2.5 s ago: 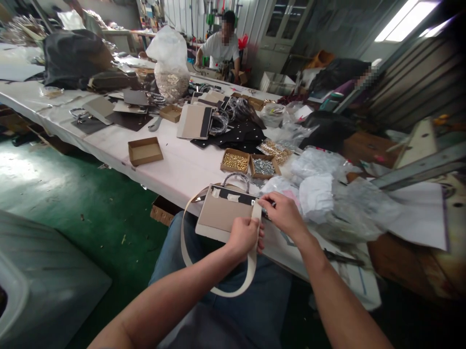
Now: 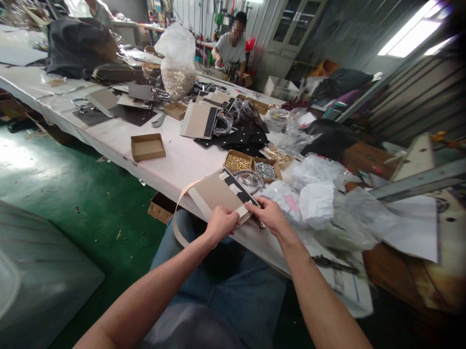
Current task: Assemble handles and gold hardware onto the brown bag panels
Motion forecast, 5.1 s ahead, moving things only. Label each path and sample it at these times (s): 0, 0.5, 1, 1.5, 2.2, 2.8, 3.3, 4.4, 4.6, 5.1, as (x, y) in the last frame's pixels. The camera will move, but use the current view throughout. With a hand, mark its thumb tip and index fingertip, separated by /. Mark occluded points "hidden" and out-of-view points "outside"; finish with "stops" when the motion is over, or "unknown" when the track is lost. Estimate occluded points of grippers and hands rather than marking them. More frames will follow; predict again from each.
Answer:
beige-backed brown bag panel with handle: (222, 197) (221, 195) (221, 197) (221, 200) (219, 198) (221, 196) (223, 204) (225, 206) (225, 206) (239, 208)
beige tape strip on a roll: (178, 233) (178, 233) (178, 233) (176, 229) (178, 245) (180, 234) hidden (159, 233) (156, 232) (152, 232)
left hand: (238, 217)/(240, 225) (235, 218)/(236, 229) (245, 220)/(238, 226) (244, 227)/(243, 228) (237, 212)/(239, 226) (247, 214)/(240, 230) unknown
right hand: (246, 204)/(248, 205) (244, 207)/(247, 205) (246, 207)/(247, 196) (246, 206)/(243, 189) (245, 207)/(241, 191) (244, 208)/(238, 195) (245, 206)/(245, 190) (254, 203)/(259, 200) (251, 204)/(255, 209) unknown

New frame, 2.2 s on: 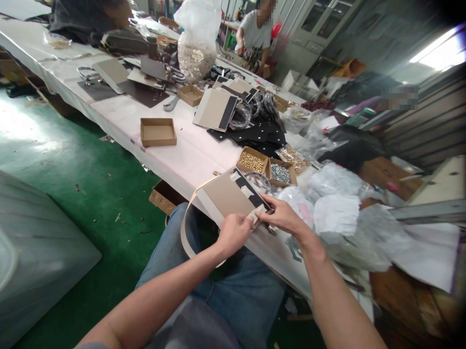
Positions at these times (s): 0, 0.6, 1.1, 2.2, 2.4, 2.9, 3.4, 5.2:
beige-backed brown bag panel with handle: (232, 198) (236, 197) (236, 205) (238, 208) (238, 208) (256, 213) (278, 221) outside
beige tape strip on a roll: (185, 242) (191, 234) hidden (167, 229) (163, 228) (159, 227) (154, 226) hidden
left hand: (251, 217)/(251, 231) (266, 222)/(256, 238) unknown
right hand: (259, 212)/(255, 193) (259, 213)/(252, 197) (260, 211)/(262, 193) (272, 209)/(275, 206) (268, 210)/(269, 215) unknown

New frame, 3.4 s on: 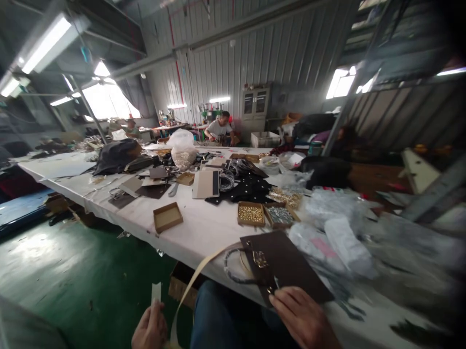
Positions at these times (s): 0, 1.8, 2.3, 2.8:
beige-backed brown bag panel with handle: (285, 269) (169, 159) hidden hidden
beige tape strip on a roll: (175, 322) hidden hidden (190, 266)
right hand: (286, 306)/(269, 300) (189, 165)/(190, 175) unknown

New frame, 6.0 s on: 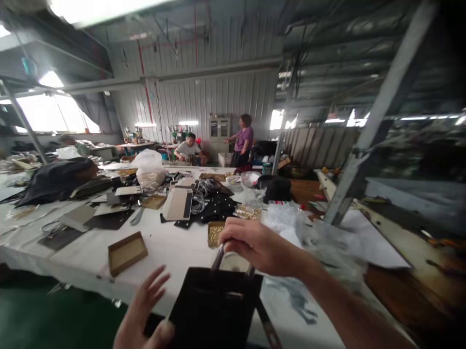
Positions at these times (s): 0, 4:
dark brown bag panel with handle: (215, 310) (244, 306)
right hand: (225, 242)/(220, 246) (279, 266)/(273, 255)

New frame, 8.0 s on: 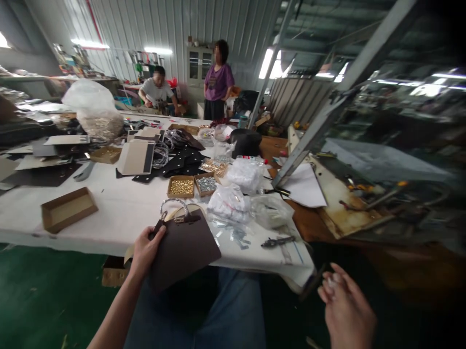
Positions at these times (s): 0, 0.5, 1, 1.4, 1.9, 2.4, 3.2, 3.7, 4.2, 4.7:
dark brown bag panel with handle: (183, 248) (183, 245) (182, 241) (182, 238) (181, 239) (181, 238) (185, 233) (186, 232) (183, 219) (186, 229)
empty white paper wrapper: (333, 284) (395, 329) hidden hidden hidden hidden hidden hidden hidden hidden
right hand: (333, 273)/(334, 268) (425, 322)/(414, 336) (316, 248)/(319, 245) (249, 220)/(251, 214) (264, 188)/(266, 186) (259, 179)/(256, 177) (256, 173)/(256, 174) (245, 168)/(245, 168) (243, 170)/(242, 168) (251, 172)/(250, 170)

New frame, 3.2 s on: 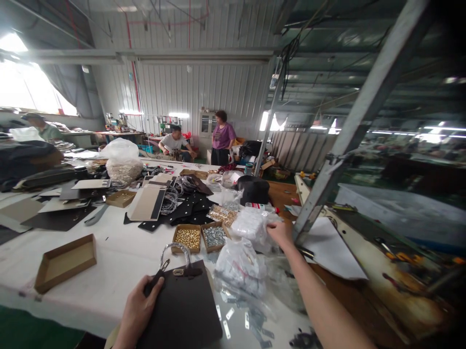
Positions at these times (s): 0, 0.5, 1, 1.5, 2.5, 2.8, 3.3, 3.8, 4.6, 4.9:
dark brown bag panel with handle: (183, 307) (185, 305) (184, 284) (186, 301) (173, 310) stops
white paper packet of gold hardware: hidden hidden hidden hidden (285, 251) (238, 301) (229, 342) (227, 327) outside outside
left hand: (164, 277)/(158, 288) (164, 277)/(158, 288) (163, 276)/(154, 288) (165, 278)/(158, 288) (157, 278)/(148, 266) (223, 315)/(222, 305) (222, 336)/(226, 317) (205, 337)/(206, 307) (201, 327)/(212, 326) (198, 321)/(210, 318)
right hand: (267, 227)/(267, 228) (254, 221)/(254, 220) (251, 223)/(251, 221) (260, 225)/(259, 223) (289, 259)/(297, 246) (247, 307)/(253, 297) (245, 318)/(240, 306) (248, 324)/(254, 305) (222, 344)/(223, 328) outside/(218, 338)

